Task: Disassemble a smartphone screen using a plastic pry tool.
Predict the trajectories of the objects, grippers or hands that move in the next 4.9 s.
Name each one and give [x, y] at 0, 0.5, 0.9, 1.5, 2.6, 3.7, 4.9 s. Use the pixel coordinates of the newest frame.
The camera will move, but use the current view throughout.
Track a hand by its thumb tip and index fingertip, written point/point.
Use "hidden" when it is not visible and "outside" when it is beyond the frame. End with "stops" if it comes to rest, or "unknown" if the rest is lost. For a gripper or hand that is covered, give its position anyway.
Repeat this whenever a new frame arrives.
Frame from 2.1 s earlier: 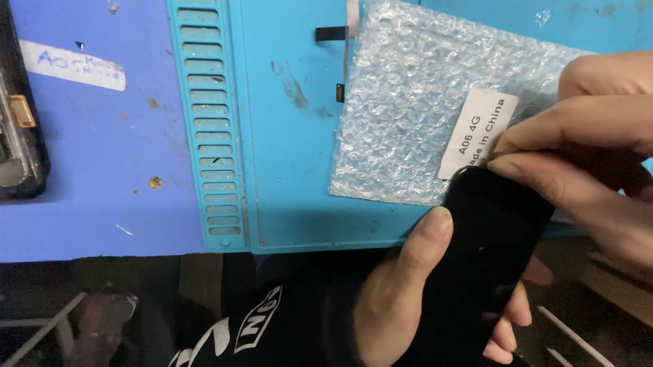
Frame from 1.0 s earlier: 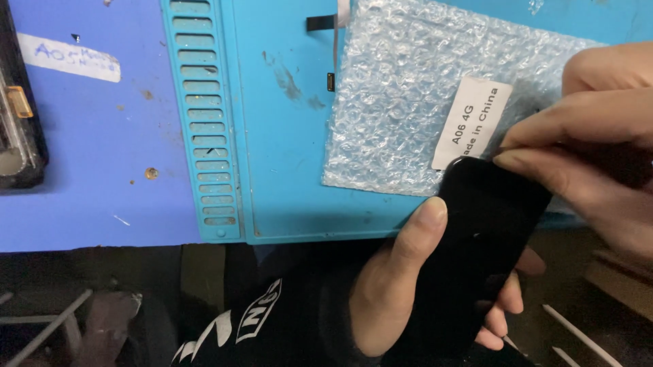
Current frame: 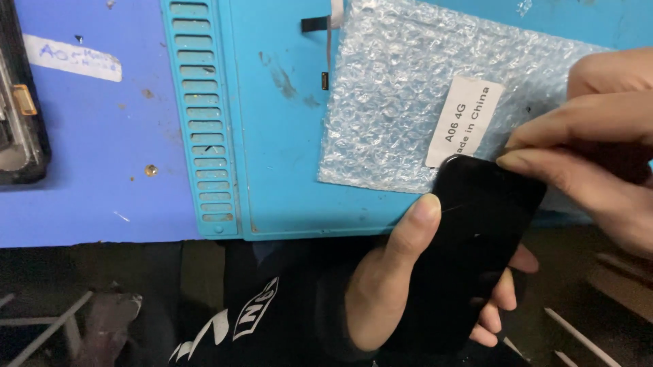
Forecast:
small thin dark pry tool: [500, 155] [505, 155] [514, 155] [514, 158] [523, 160] [508, 158] [493, 152]
right hand: [515, 162]/[513, 141] [519, 162]/[521, 137] [530, 165]/[533, 144] [525, 170]/[531, 148] [535, 171]/[539, 148] [519, 164]/[521, 149] [500, 158]/[508, 134]

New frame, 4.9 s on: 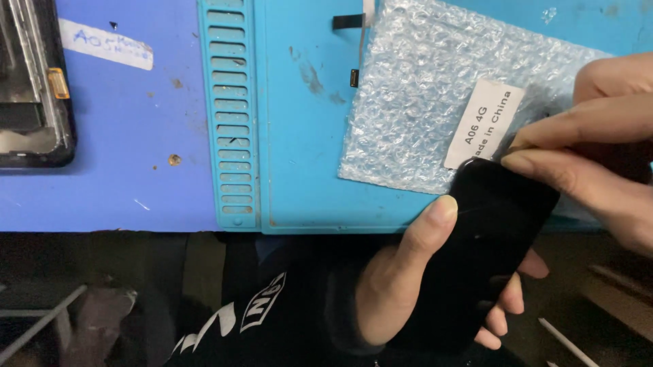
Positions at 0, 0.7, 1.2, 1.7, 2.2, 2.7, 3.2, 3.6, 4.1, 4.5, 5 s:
black smartphone with cracked screen: [469, 253] [467, 252] [479, 254] [494, 256] [493, 255] [495, 254] [497, 251] [494, 250] [495, 253] [490, 251] [487, 252]
small thin dark pry tool: [504, 155] [473, 153] [545, 161] [591, 166] [551, 181] [540, 176] [541, 171] [539, 169] [525, 152] [519, 149] [518, 155]
left hand: [429, 189]/[514, 279] [425, 189]/[511, 280] [427, 191]/[516, 284] [438, 192]/[538, 272] [448, 186]/[536, 255] [467, 190]/[532, 260] [459, 188]/[512, 306] [462, 189]/[509, 310] [463, 188]/[511, 307] [454, 192]/[510, 288] [456, 196]/[517, 291]
right hand: [511, 161]/[520, 137] [492, 158]/[489, 135] unknown

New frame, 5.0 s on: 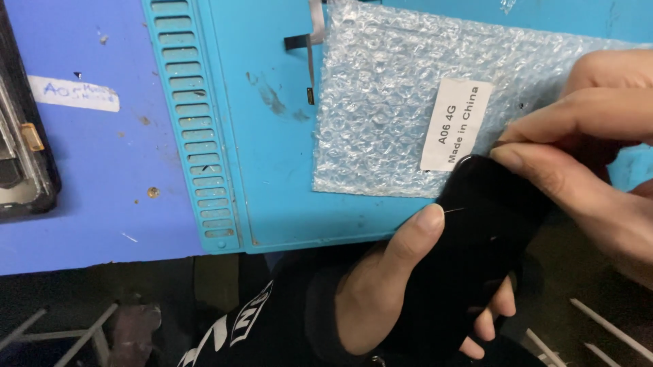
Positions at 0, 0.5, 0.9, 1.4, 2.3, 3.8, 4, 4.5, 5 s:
black smartphone with cracked screen: [464, 252] [462, 250] [463, 253] [459, 255] [460, 253] [487, 271] [506, 272] [499, 270] [523, 262]
small thin dark pry tool: [494, 147] [488, 146] [492, 149] [499, 155] [515, 160] [626, 146] [636, 163] [598, 169] [563, 169]
left hand: [424, 200]/[502, 287] [423, 201]/[498, 286] [423, 202]/[505, 279] [419, 202]/[506, 269] [420, 200]/[494, 269] [436, 209]/[534, 272] [459, 217]/[550, 274] [465, 212]/[542, 287] [492, 208]/[549, 297]
right hand: [508, 158]/[509, 144] [503, 155]/[503, 139] [500, 155]/[501, 141] [513, 161]/[506, 142] [528, 171]/[531, 151] [627, 148]/[615, 142] [643, 161]/[625, 151] [628, 181]/[613, 147] [583, 176]/[581, 159]

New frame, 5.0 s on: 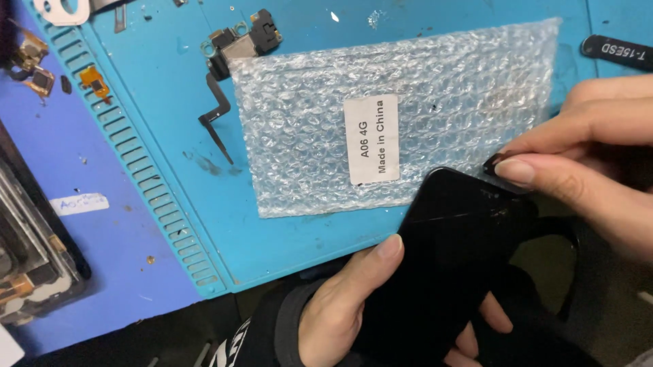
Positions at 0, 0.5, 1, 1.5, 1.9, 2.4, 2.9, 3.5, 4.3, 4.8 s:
black smartphone with cracked screen: [435, 265] [442, 272] [435, 279] [440, 276] [439, 274] [436, 270] [442, 269] stops
small thin dark pry tool: [493, 164] [560, 149] [507, 178] [487, 182] [485, 180] [487, 170] [473, 168] [474, 176] [485, 173] [471, 173]
left hand: [386, 225]/[479, 292] [396, 231]/[474, 321] [393, 235]/[478, 290] [396, 238]/[475, 301] [398, 238]/[474, 299] [399, 238]/[475, 277] [399, 233]/[473, 301] [396, 236]/[475, 286] [401, 237]/[479, 289] [401, 236]/[477, 283]
right hand: [512, 167]/[507, 151] [575, 154]/[572, 152] [520, 186]/[516, 169] [502, 188]/[498, 177] [495, 185]/[493, 174] [505, 179]/[502, 165] [483, 172]/[484, 166] [485, 182]/[484, 174] [498, 187]/[495, 172] [485, 180]/[482, 169]

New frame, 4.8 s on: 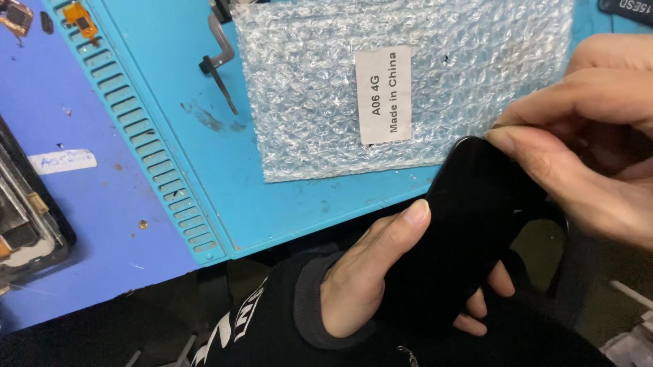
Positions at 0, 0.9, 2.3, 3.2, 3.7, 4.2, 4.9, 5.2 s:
black smartphone with cracked screen: [459, 232] [462, 233] [464, 236] [459, 235] [460, 234] [458, 242] [425, 222] [425, 221]
small thin dark pry tool: [490, 131] [493, 131] [487, 132] [489, 136] [510, 138] [579, 96] [466, 122] [466, 121]
left hand: [415, 197]/[492, 248] [415, 198]/[491, 265] [421, 198]/[492, 260] [412, 200]/[489, 266] [414, 200]/[491, 264] [384, 203]/[510, 260] [351, 193]/[464, 198] [352, 189]/[469, 195]
right hand: [504, 137]/[501, 125] [507, 137]/[507, 123] [502, 138]/[498, 128] [503, 144]/[502, 138] [537, 152]/[527, 123] [600, 94]/[573, 88] [494, 120]/[488, 104] [491, 120]/[485, 102]

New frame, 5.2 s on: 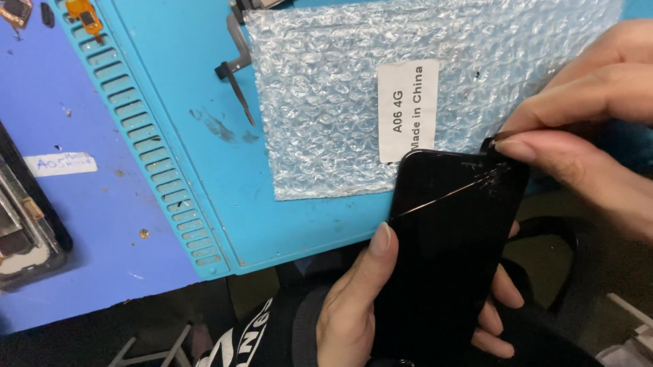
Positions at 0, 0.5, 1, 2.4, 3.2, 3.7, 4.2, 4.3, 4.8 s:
black smartphone with cracked screen: [446, 254] [444, 255] [442, 255] [435, 255] [437, 257] [436, 258] stops
small thin dark pry tool: [490, 146] [497, 153] [493, 152] [482, 143] [473, 142] [477, 142] [481, 146] [478, 145] [460, 141]
left hand: [372, 218]/[490, 225] [373, 221]/[484, 232] [372, 222]/[486, 237] [369, 220]/[471, 252] [375, 227]/[472, 279] [373, 225]/[474, 277] [368, 225]/[482, 265] [368, 225]/[478, 262] [372, 227]/[477, 276]
right hand: [516, 147]/[511, 128] [512, 166]/[504, 146] [514, 156]/[509, 147] [517, 145]/[504, 131] [493, 148]/[483, 128] [498, 146]/[490, 131] [506, 147]/[496, 130] [504, 151]/[489, 132] [492, 147]/[476, 128]

